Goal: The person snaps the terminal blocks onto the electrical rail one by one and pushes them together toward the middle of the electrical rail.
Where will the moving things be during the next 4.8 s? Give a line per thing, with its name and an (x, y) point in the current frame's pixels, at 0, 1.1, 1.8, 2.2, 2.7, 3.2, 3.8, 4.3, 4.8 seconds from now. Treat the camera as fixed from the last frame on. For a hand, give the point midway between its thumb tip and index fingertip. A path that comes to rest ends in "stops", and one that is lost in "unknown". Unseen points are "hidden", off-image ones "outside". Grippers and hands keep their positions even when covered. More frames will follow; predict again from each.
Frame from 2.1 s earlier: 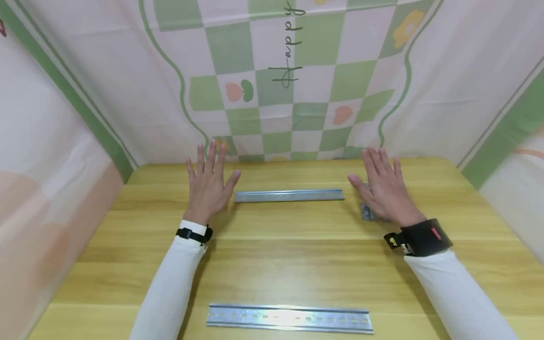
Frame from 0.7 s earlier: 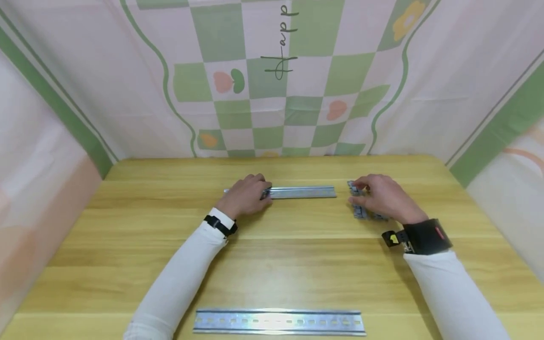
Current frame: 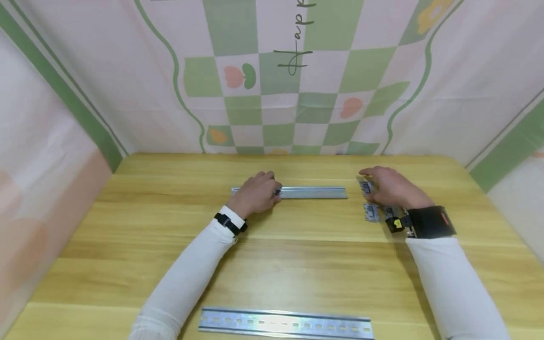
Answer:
gray terminal block: (366, 187) (313, 178) (293, 187) stops
right hand: (373, 185) (319, 180) (303, 182) (301, 185) stops

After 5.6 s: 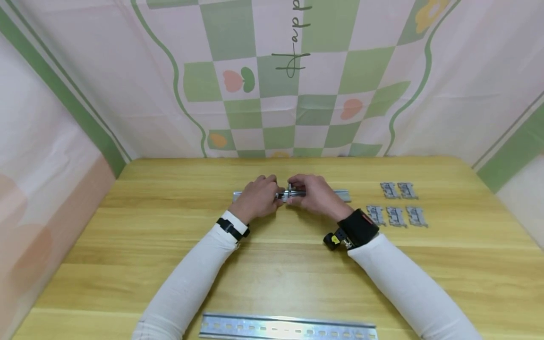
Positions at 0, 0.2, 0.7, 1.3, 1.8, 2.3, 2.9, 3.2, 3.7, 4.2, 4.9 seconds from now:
gray terminal block: (389, 190) (389, 190) (389, 190) (389, 190) (388, 190) (387, 189) (387, 189) (385, 188) (378, 187) (379, 187) (371, 182)
right hand: (299, 191) (303, 188) (358, 176) (393, 179) (399, 185) (396, 187) (397, 187) (395, 187) (385, 188) (388, 191) (376, 182)

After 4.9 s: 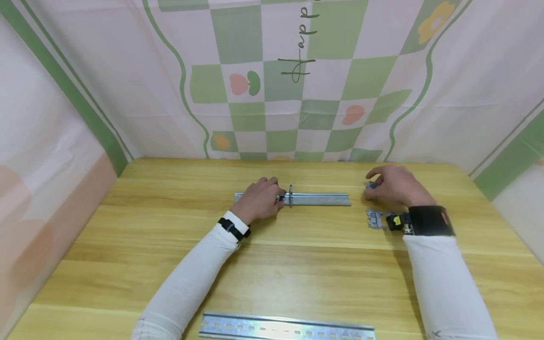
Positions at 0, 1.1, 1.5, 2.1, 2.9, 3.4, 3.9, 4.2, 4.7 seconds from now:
gray terminal block: (371, 186) (334, 178) (316, 180) (300, 191) (297, 193) stops
right hand: (376, 187) (339, 180) (325, 181) (311, 189) (309, 190) stops

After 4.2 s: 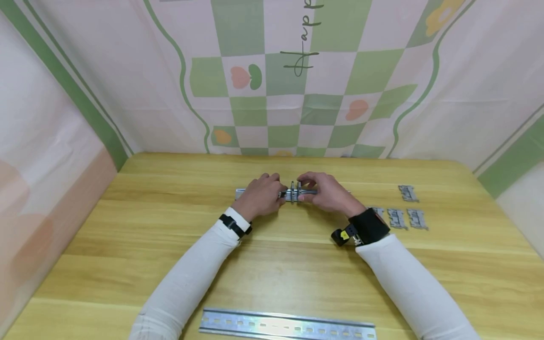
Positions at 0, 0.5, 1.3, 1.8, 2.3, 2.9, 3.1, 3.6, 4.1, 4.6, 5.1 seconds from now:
gray terminal block: (408, 194) (408, 194) (408, 194) (408, 194) (408, 194) (408, 194) hidden hidden hidden hidden (384, 190)
right hand: (309, 190) (309, 190) (306, 190) (305, 190) (305, 188) (347, 178) (368, 177) (391, 182) (394, 187) stops

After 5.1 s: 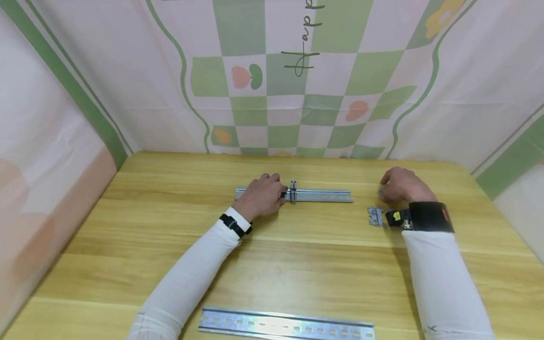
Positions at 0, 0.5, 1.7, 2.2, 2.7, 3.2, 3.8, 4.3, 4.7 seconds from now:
gray terminal block: (383, 191) (380, 191) (366, 180) (362, 181) (360, 180) (343, 180) (321, 182) (311, 184) (308, 186)
right hand: (395, 191) (392, 192) (374, 184) (369, 184) (367, 183) (352, 180) (332, 181) (323, 181) (319, 183)

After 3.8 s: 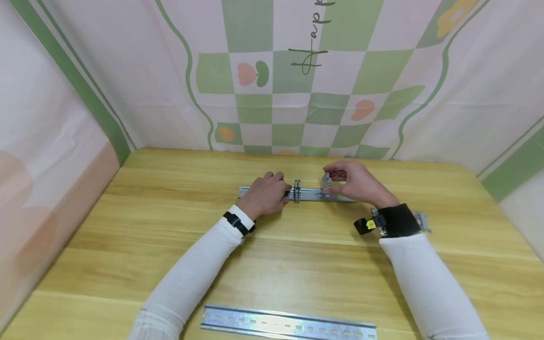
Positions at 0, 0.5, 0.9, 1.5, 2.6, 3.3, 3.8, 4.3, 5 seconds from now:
gray terminal block: (326, 182) (316, 183) (313, 185) (310, 187) (305, 189) stops
right hand: (336, 180) (327, 181) (324, 183) (322, 184) (316, 187) (313, 189) stops

